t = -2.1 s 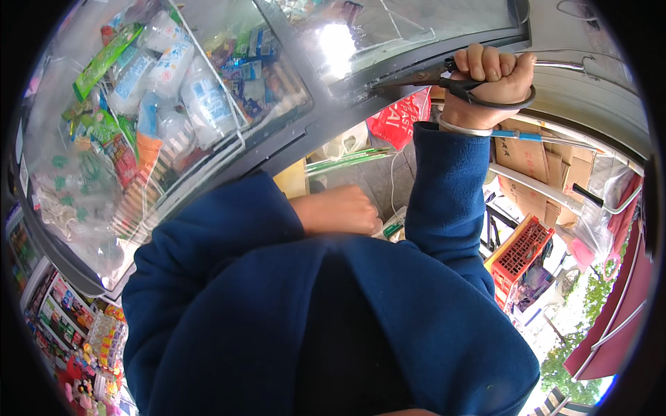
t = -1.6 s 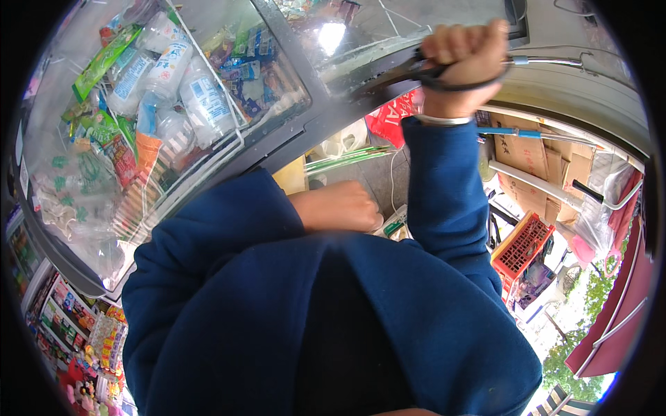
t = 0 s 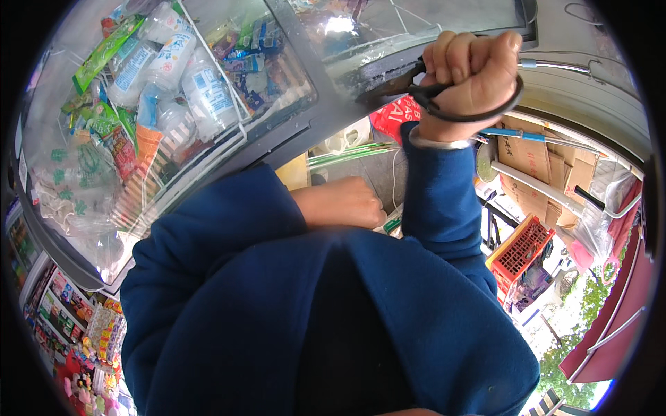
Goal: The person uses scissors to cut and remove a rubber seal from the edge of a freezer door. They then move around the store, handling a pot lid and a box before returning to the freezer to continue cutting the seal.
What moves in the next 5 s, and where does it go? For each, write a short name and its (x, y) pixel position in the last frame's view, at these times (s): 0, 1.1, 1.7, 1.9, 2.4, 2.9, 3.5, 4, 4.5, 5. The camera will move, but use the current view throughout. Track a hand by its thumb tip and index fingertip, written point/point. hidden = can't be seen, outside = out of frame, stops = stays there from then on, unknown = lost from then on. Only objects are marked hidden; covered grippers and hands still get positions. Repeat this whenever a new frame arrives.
large black scissors: (413, 88) (427, 88) (422, 85) (405, 88) (432, 87) (416, 87) (412, 87) (442, 86) (421, 90) (409, 88)
right hand: (526, 39)/(480, 73) (531, 57)/(480, 79) (526, 59)/(476, 90) (506, 48)/(463, 78) (547, 94)/(499, 106) (521, 63)/(482, 84) (531, 70)/(490, 94) (542, 87)/(499, 103) (525, 81)/(489, 97) (509, 61)/(475, 86)

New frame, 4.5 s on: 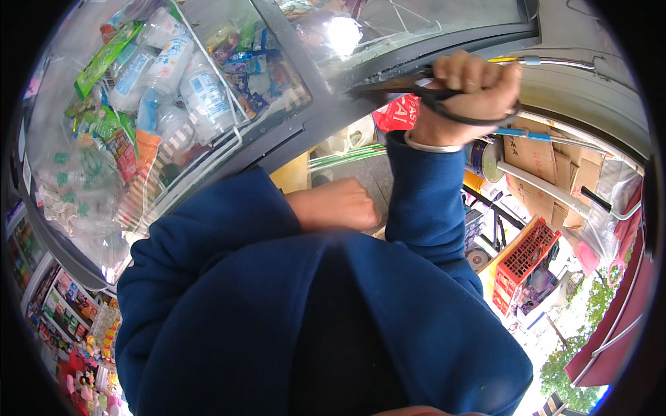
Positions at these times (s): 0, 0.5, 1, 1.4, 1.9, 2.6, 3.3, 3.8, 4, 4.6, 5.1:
large black scissors: (418, 88) (405, 87) (417, 84) (425, 85) (405, 88) (429, 80) (411, 85) (458, 22) (474, 45) (397, 322) (335, 281)
left hand: (360, 220)/(356, 216) (358, 222)/(356, 217) (359, 221)/(355, 217) (360, 222)/(356, 218) (360, 222)/(356, 216) (360, 220)/(355, 214) (356, 228)/(353, 220) (328, 192)/(324, 181) (331, 185)/(326, 174) (333, 254)/(360, 238) (315, 278)/(304, 271)
right hand: (527, 77)/(489, 95) (509, 56)/(474, 84) (520, 63)/(488, 86) (523, 68)/(491, 92) (514, 59)/(483, 85) (516, 52)/(489, 78) (465, 48)/(449, 46) outside/(384, 7) (486, 10)/(428, 13) (391, 316)/(381, 299) (324, 318)/(319, 310)

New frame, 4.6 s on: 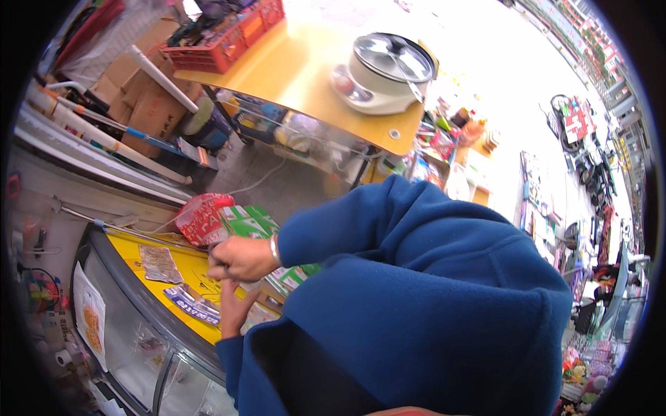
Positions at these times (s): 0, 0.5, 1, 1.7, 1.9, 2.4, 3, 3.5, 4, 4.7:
large black scissors: (216, 260) (296, 257) (304, 118) (294, 93) stops
black power cord: hidden hidden hidden (364, 201) (368, 207) (399, 208) (410, 193) (431, 194) (401, 167) (409, 174)
cream electric cooking pot with red knob: (379, 83) (379, 83) (379, 83) (379, 83) (379, 83) (379, 83) (379, 83) (379, 83) (379, 83) (365, 99)
left hand: (256, 288)/(238, 271) (309, 271)/(313, 279) (311, 133)/(303, 139) (304, 146)/(298, 139) (364, 214)/(353, 204) (397, 180)/(404, 183) (391, 175)/(399, 176) (399, 180)/(403, 185) (336, 146)/(338, 148) (341, 36)/(345, 44)
right hand: (211, 276)/(221, 275) (366, 227)/(364, 232) (393, 197)/(391, 199) (365, 186)/(364, 189) (377, 176)/(373, 184) (433, 195)/(427, 209) (460, 189)/(452, 186) (484, 153)/(479, 147) (413, 126)/(411, 123) (415, 127)/(418, 124)

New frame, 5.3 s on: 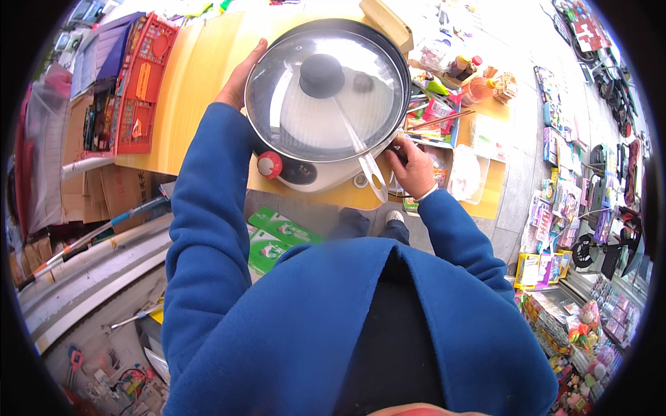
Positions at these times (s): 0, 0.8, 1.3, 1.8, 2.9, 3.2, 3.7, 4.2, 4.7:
black power cord: (401, 193) (391, 144) (413, 188) stops
cream electric cooking pot with red knob: (325, 114) (323, 116) (310, 175) stops
glass pot lid with black knob: (327, 90) (327, 90) (314, 95) (313, 84) (316, 79) (325, 63) hidden hidden hidden
left hand: (263, 40)/(283, 54) (227, 53)/(255, 53) (278, 275)/(280, 266) (313, 307)/(314, 302) (296, 321)/(296, 316) (293, 322)/(293, 316) (264, 411)/(261, 408) (277, 411)/(274, 405) (277, 408)/(273, 401)
right hand: (389, 154)/(394, 141) (391, 153)/(396, 135) (310, 88)/(292, 51) (303, 71)/(290, 42) (312, 68)/(302, 38) (325, 55)/(310, 30) (187, 247)/(167, 230) (205, 185)/(200, 163) (223, 146)/(224, 128)

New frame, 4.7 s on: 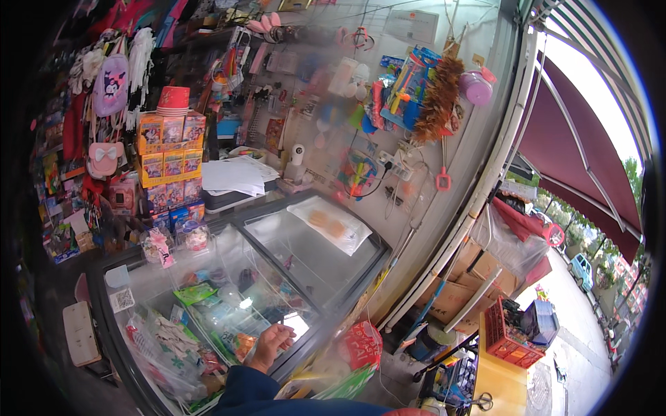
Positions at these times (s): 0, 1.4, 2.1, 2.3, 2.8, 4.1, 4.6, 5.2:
large black scissors: (479, 401) (479, 401) (479, 401) (479, 401) (479, 401) (479, 401) (482, 403) (445, 373)
left hand: (286, 330)/(291, 331) (395, 398)/(396, 399) outside outside (308, 370)/(307, 365) (256, 368)/(257, 364) (262, 368)/(265, 365) (272, 369)/(272, 365)
right hand: (496, 405)/(500, 405) outside outside outside (426, 393)/(425, 380) (370, 366)/(360, 350) (481, 406)/(484, 401) (453, 381)/(454, 373)

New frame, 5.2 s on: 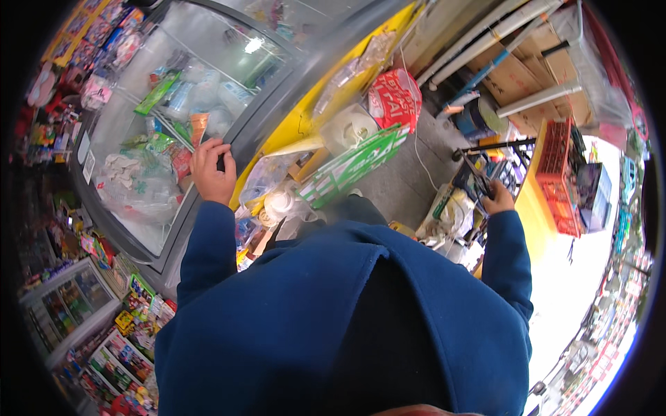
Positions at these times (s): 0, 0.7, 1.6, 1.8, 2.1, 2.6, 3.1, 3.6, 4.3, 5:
large black scissors: (480, 182) (361, 19) (334, 29) (334, 27) (364, 24) (337, 19) (334, 27) (359, 30) (371, 57) (338, 28)
left hand: (226, 153)/(225, 148) (286, 74)/(286, 68) (293, 75)/(290, 66) (295, 76)/(293, 68) (294, 78)/(292, 74) (299, 77)/(292, 68) (297, 76)/(292, 68) (294, 77)/(291, 60) (342, 123)/(341, 113) (285, 72)/(284, 66)
right hand: (485, 198)/(490, 185) (376, 22)/(357, 13) (348, 36)/(329, 26) (345, 35)/(327, 25) (374, 35)/(354, 25) (351, 17)/(331, 13) (350, 32)/(329, 24) (367, 40)/(348, 26) (382, 69)/(364, 57) (347, 33)/(336, 24)

